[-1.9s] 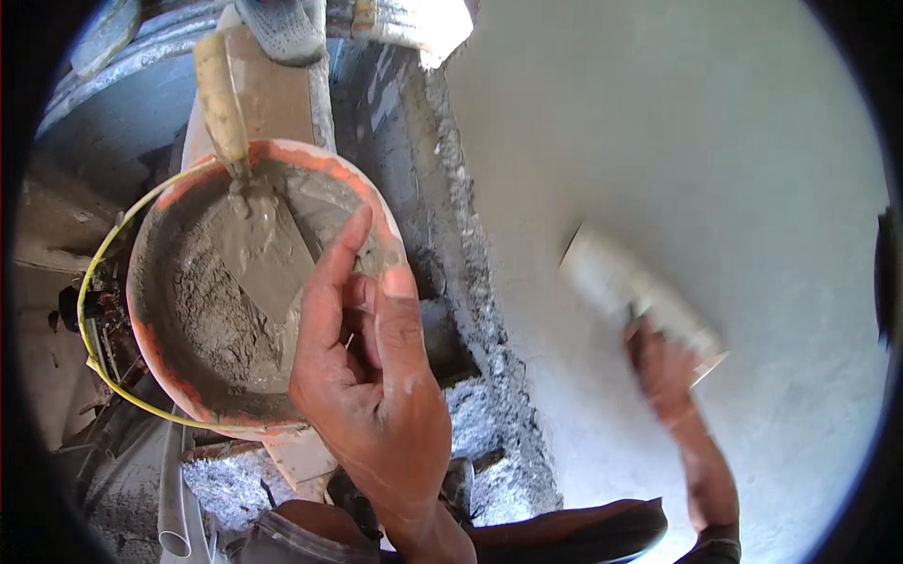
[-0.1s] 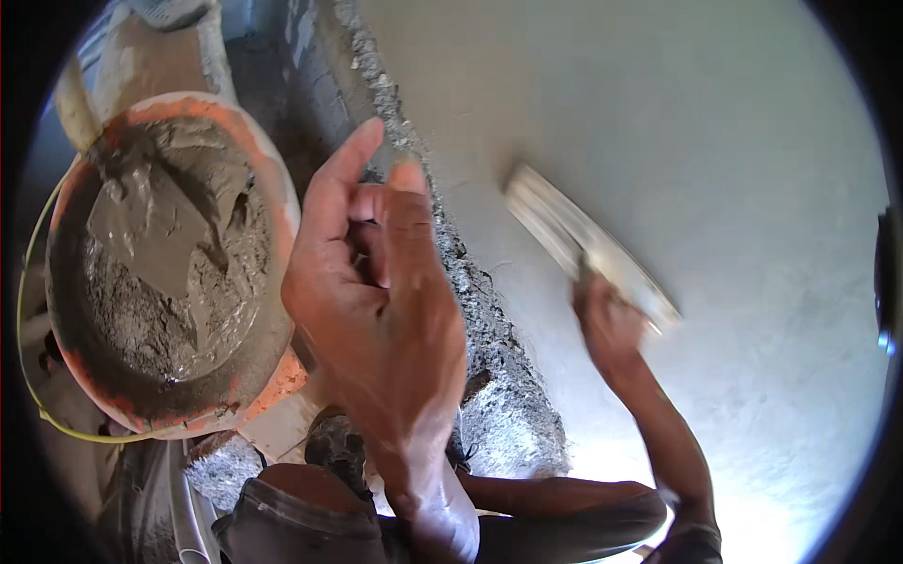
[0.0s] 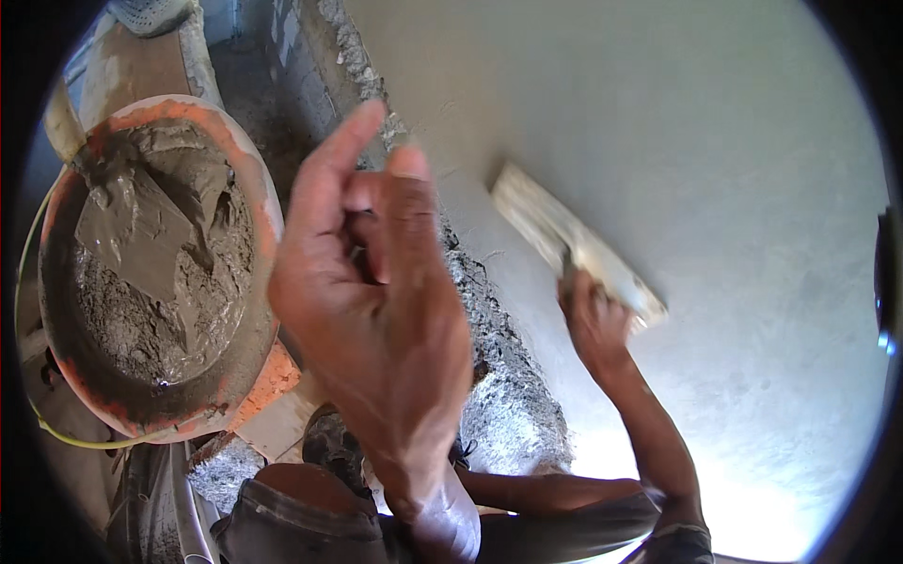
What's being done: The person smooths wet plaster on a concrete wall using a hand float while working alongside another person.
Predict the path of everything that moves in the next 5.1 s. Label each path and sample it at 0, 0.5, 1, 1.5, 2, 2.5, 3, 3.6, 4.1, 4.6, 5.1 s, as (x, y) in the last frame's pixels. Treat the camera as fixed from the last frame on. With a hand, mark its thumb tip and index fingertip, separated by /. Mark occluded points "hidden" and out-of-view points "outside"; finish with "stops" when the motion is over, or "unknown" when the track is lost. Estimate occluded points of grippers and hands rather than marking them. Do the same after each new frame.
white ribbed plastering hand float: (578, 247) (588, 302) (614, 301) (576, 173) (645, 248) (625, 257) (681, 181) (687, 262) (778, 228) (650, 242) (597, 283)
left hand: (414, 158)/(389, 128) (387, 154)/(358, 130) (460, 164)/(434, 141) (486, 198)/(462, 168) (459, 185)/(439, 158) (425, 179)/(404, 154) (469, 193)/(449, 165) (413, 169)/(390, 135) (460, 185)/(444, 150) (475, 187)/(451, 165) (447, 167)/(433, 142)
right hand: (566, 294)/(578, 274) (582, 348)/(594, 333) (602, 349)/(628, 329) (542, 222)/(558, 230) (599, 305)/(624, 290) (590, 301)/(609, 289) (622, 220)/(638, 232) (646, 302)/(667, 301) (768, 249)/(746, 267) (606, 290)/(620, 294) (564, 323)/(587, 323)

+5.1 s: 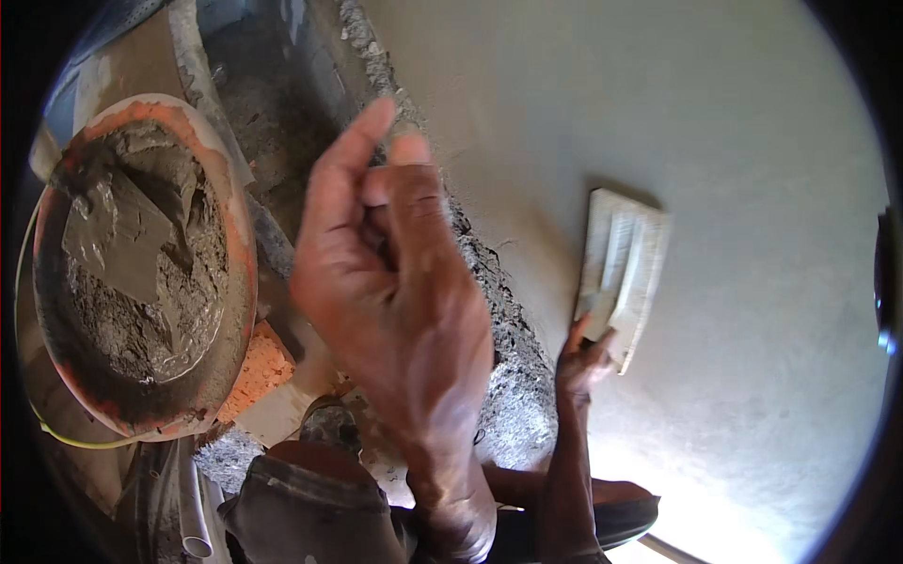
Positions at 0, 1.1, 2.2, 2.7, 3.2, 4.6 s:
white ribbed plastering hand float: (621, 278) (620, 283) (616, 252) (828, 442) (605, 553) (580, 510)
left hand: (414, 151)/(403, 117) (408, 180)/(392, 147) (375, 162)/(363, 134) (476, 240)/(452, 163) (729, 389)/(729, 353) (450, 437)/(446, 435)
right hand: (582, 319)/(607, 322) (575, 319)/(587, 327) (560, 285)/(567, 270) (840, 437)/(833, 419) outside (611, 523)/(608, 523)

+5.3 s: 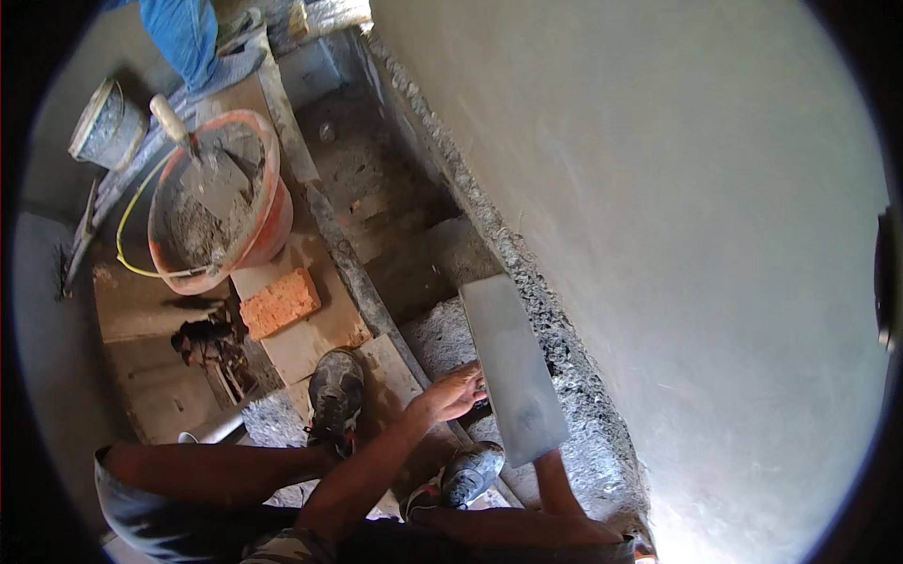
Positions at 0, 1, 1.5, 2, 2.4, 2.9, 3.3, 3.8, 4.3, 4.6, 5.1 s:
white ribbed plastering hand float: (512, 369) (570, 289) (594, 300) (584, 293) (517, 185) (473, 117) (521, 114) (493, 123) (466, 131) (527, 171) (552, 111)
left hand: (481, 364)/(494, 366) (573, 303)/(558, 277) (597, 317)/(581, 290) (588, 310)/(573, 283) (506, 184)/(509, 190) (455, 109)/(468, 116) (510, 106)/(511, 116) (491, 126)/(494, 132) (452, 120)/(461, 131) (519, 170)/(512, 166) (554, 128)/(549, 107)
right hand: (542, 402)/(515, 394) (542, 415)/(533, 411) (542, 426)/(541, 418) (542, 417)/(534, 413) (538, 411)/(529, 410) (538, 423)/(528, 424) (531, 412)/(521, 413) (546, 409)/(536, 410) stops

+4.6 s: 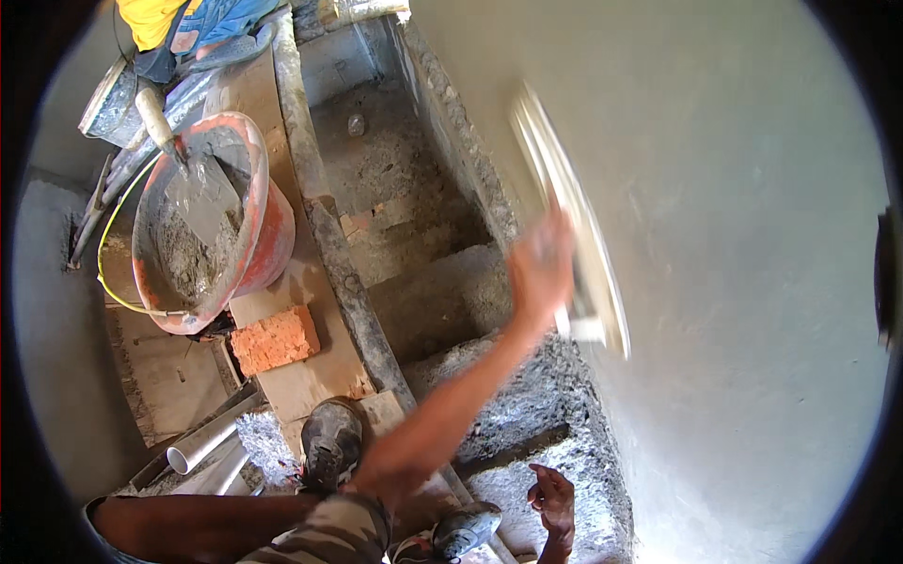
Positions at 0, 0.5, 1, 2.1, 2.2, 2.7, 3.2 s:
white ribbed plastering hand float: (571, 219) (627, 163) (585, 144) (593, 254) (558, 162) (574, 187) (606, 279)
left hand: (563, 218)/(553, 207) (628, 190)/(623, 156) (570, 127)/(573, 143) (587, 253)/(581, 243) (544, 140)/(546, 169) (556, 167)/(559, 225) (603, 287)/(602, 272)

